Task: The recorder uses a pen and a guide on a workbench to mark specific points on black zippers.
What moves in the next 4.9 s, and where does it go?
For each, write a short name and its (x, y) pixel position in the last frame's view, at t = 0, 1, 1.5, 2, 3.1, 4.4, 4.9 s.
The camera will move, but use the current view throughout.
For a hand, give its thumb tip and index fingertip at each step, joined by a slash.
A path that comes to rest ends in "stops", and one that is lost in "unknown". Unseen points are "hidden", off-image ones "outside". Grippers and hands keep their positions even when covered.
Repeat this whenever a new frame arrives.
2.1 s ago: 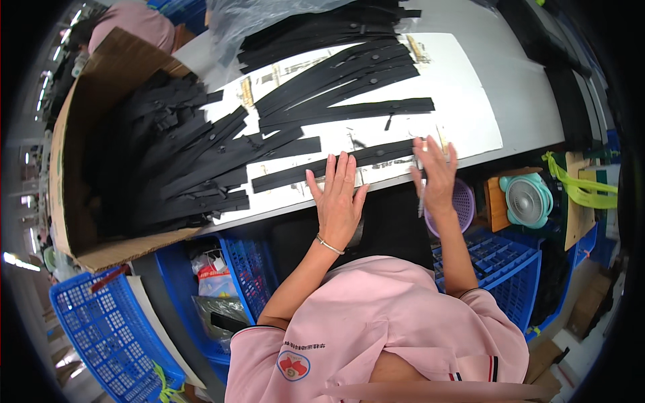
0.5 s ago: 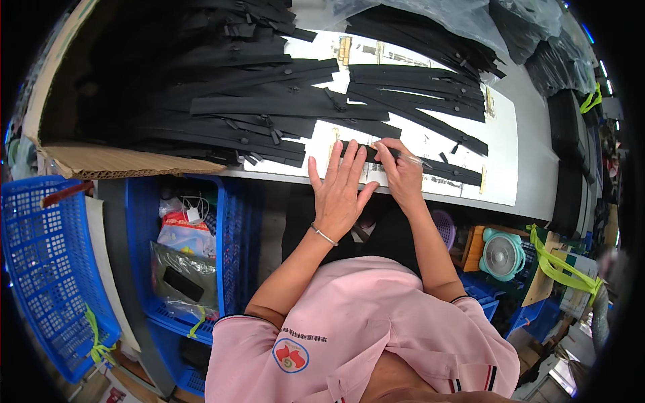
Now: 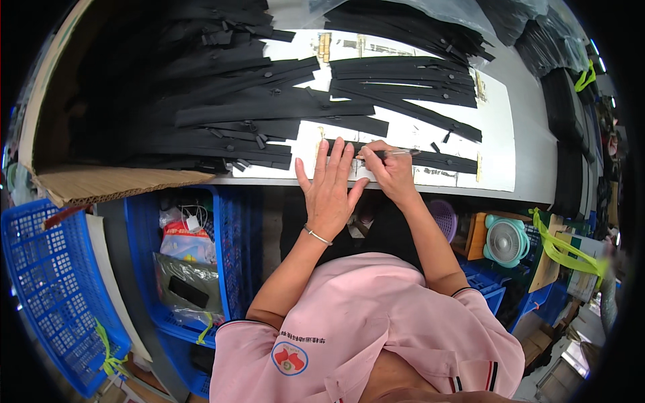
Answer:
pen with black grip: (388, 153) (436, 155) (436, 157) (468, 162) (467, 160) (455, 138) (454, 189)
black zipper: (403, 157) (403, 157) (403, 157) (403, 157) (403, 157) (392, 116) (408, 119)
black zipper: (328, 120) (328, 120) (328, 120) (328, 120) (328, 120) hidden (388, 151)
left hand: (363, 181)/(350, 147) (383, 181)/(377, 149) (401, 166)/(402, 159) (397, 165)/(398, 161) (440, 167)/(444, 162) (310, 101)/(311, 92) (414, 157)/(418, 150)
right hand: (365, 151)/(363, 153) (418, 147)/(416, 154) (418, 152)/(414, 159) (448, 156)/(441, 163) (456, 152)/(453, 158) (435, 129)/(452, 124) (447, 164)/(458, 157)

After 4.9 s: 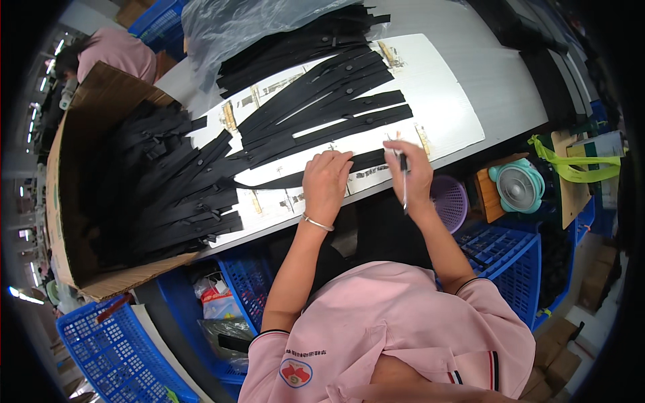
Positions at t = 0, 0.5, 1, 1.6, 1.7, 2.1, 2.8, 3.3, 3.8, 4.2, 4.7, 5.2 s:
pen with black grip: (404, 176) (426, 175) (423, 174) (324, 163) (324, 164) (324, 166) (319, 171) (371, 148) (371, 148) (370, 152) (369, 156) (425, 131)
black zipper: (314, 176) (341, 167) stops
left hand: (351, 165)/(351, 157) (310, 181)/(308, 170) (304, 204)/(288, 185) (310, 201)/(286, 184) (310, 201)/(286, 184) (310, 200)/(288, 184) (309, 201)/(288, 184) (307, 203)/(286, 184) (311, 203)/(286, 183) (353, 195)/(336, 168) (351, 194)/(336, 168) (349, 190)/(336, 167)
right hand: (387, 155)/(392, 143) (416, 161)/(418, 149) (411, 156)/(410, 144) (298, 170)/(299, 171) (300, 170)/(300, 171) (301, 170)/(302, 171) (299, 180)/(304, 186) (344, 152)/(342, 162) (350, 150)/(353, 156) (348, 153)/(349, 156) (352, 161)/(354, 168) (405, 129)/(401, 138)

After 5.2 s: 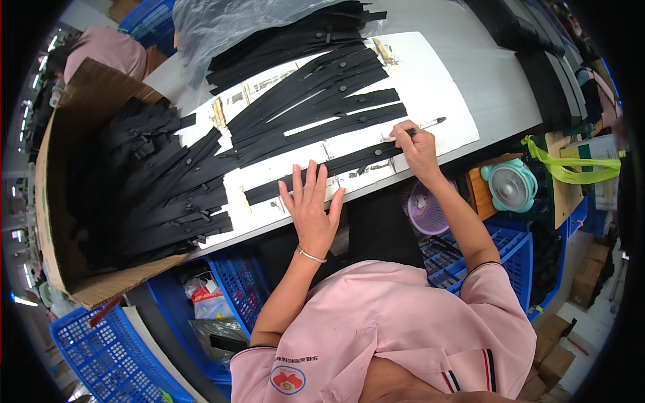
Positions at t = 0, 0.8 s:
left hand: (339, 190)/(325, 167) (377, 157)/(376, 150)

